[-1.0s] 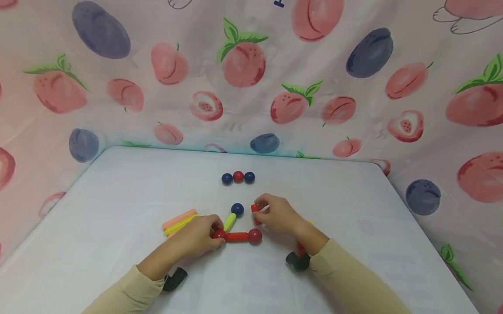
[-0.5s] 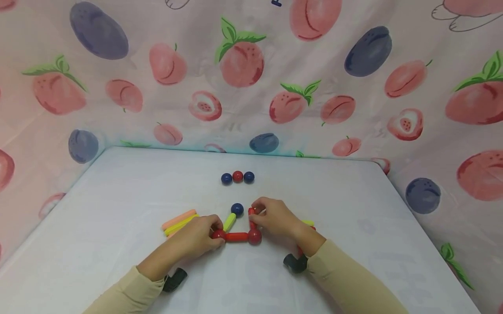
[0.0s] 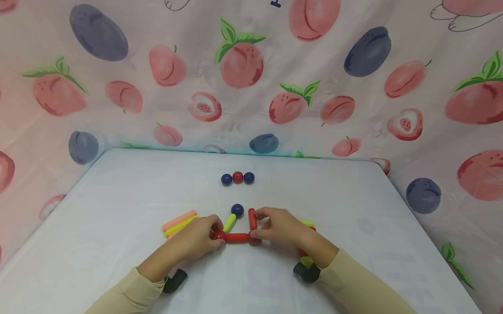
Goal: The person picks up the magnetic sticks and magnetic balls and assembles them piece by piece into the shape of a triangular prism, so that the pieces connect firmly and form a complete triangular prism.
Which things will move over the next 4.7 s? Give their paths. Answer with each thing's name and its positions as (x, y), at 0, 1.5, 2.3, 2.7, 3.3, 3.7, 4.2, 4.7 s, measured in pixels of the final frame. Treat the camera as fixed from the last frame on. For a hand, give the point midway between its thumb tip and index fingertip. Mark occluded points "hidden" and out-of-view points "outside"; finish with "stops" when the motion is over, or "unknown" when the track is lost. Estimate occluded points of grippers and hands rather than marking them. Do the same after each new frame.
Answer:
right hand: (253, 224) (252, 234) (254, 237) (257, 241) (260, 243) (278, 225) (299, 216) (300, 216)

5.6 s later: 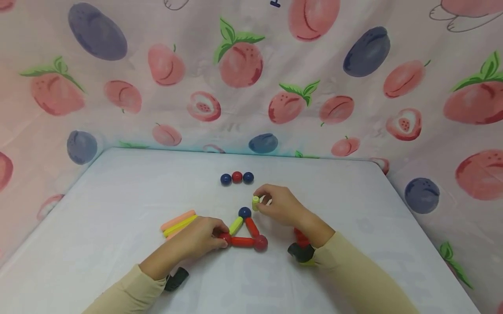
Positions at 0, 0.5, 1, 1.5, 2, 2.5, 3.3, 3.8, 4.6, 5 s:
yellow-green magnetic stick: (255, 203) (247, 204) (246, 204) (246, 204) (246, 204) (246, 204) (239, 204) stops
red magnetic stick: (300, 231) (300, 231) (300, 231) (300, 231) (302, 230) (300, 226) (288, 219) (271, 228) (260, 231) (257, 232)
right hand: (256, 201) (247, 201) (253, 202) (287, 212) (302, 223) (300, 223) (286, 218) (269, 230) (259, 233) (256, 233)

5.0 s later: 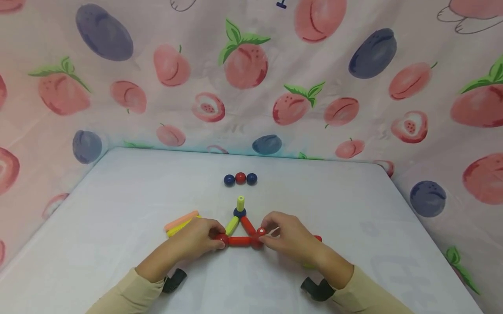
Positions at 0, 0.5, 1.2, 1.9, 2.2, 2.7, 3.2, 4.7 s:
magnetic stick-and-ball frame: (240, 232) (239, 233) (227, 232) stops
red magnetic stick: (248, 226) (247, 227) (236, 226) stops
yellow-green magnetic stick: (240, 204) (240, 204) (227, 204) stops
red magnetic stick: (261, 233) (261, 233) (248, 231) stops
blue magnetic ball: (251, 179) (251, 179) (251, 179) (251, 179) (251, 179) (251, 179) (253, 188) (229, 190)
left hand: (227, 242) (227, 242) (214, 242) stops
right hand: (260, 235) (258, 235) (246, 235) (266, 192) (259, 181) (253, 179) (251, 187) (228, 190)

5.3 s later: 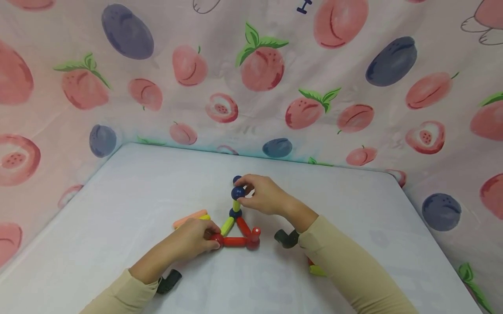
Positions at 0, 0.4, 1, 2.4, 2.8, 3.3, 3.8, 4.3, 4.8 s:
yellow-green magnetic stick: (237, 205) (237, 205) (237, 205) (230, 202) (230, 202) (227, 202) (227, 203) (225, 205) (226, 206)
red magnetic stick: (255, 235) (255, 235) (255, 235) (254, 225) (254, 226) (253, 223) (254, 224) (256, 219) (257, 219)
blue magnetic ball: (238, 193) (238, 193) (238, 193) (230, 191) (231, 191) (227, 189) (227, 190) stops
red magnetic ball: (249, 179) (249, 179) (249, 180) (260, 191) (259, 197) (257, 208) (256, 214) (259, 208) (258, 208)
left hand: (222, 241) (222, 241) (222, 241) (222, 242) (223, 242) (222, 243) (222, 243) (229, 243) (228, 196)
right hand: (237, 194) (244, 188) (252, 180) (259, 191) (259, 197) (256, 207) (256, 214) (258, 208) (258, 207)

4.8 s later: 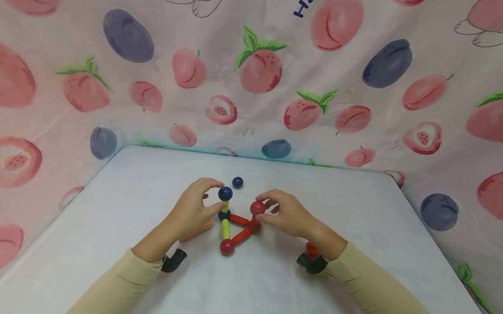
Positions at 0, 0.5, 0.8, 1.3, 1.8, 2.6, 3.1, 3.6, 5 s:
yellow-green magnetic stick: (225, 207) (225, 206) (224, 209) (224, 206) (224, 217) stops
blue magnetic ball: (225, 194) (225, 194) (222, 199) (224, 194) (224, 205) (223, 204) (223, 205) (226, 204) (227, 203)
red magnetic ball: (257, 208) (257, 204) (257, 201) (257, 207) (260, 197) stops
left hand: (227, 196) (229, 193) (228, 198) (229, 194) (230, 205) (230, 205) (230, 205) (233, 204) (234, 204)
right hand: (257, 208) (256, 203) (256, 200) (256, 207) (258, 198) (261, 198) (261, 197) (284, 204) (309, 235)

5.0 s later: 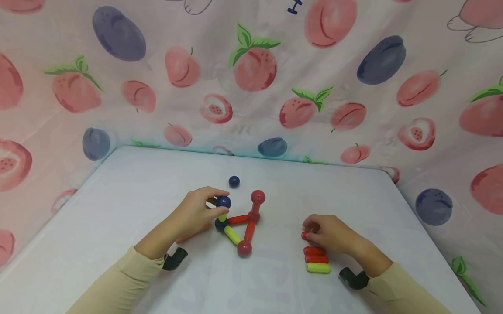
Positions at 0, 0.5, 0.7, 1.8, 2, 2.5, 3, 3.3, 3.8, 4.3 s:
yellow-green magnetic stick: (222, 216) (222, 216) (222, 216) (222, 216) (222, 216) (222, 216) (222, 216) (222, 218) (217, 230) hidden
red magnetic stick: (255, 209) (255, 209) (255, 209) (255, 209) (255, 209) (255, 209) (255, 209) (255, 209) (238, 200) (230, 199)
blue magnetic ball: (223, 203) (223, 203) (223, 203) (223, 203) (223, 203) (223, 204) (223, 203) (221, 206) (217, 220) (223, 224)
red magnetic ball: (258, 197) (258, 197) (258, 197) (258, 197) (258, 197) (258, 197) (258, 197) (257, 196) (239, 188) (230, 187)
red magnetic stick: (307, 235) (304, 226) (301, 224) (255, 236) (251, 237) (247, 240) (247, 240) (249, 239) (255, 229) (255, 221)
left hand: (230, 203) (230, 203) (230, 203) (230, 203) (230, 203) (230, 203) (229, 204) (227, 207) (225, 222) (227, 227)
right hand: (306, 233) (302, 228) (298, 224) (252, 234) (249, 236) (247, 238) (245, 238) (246, 238) (254, 226) (256, 218)

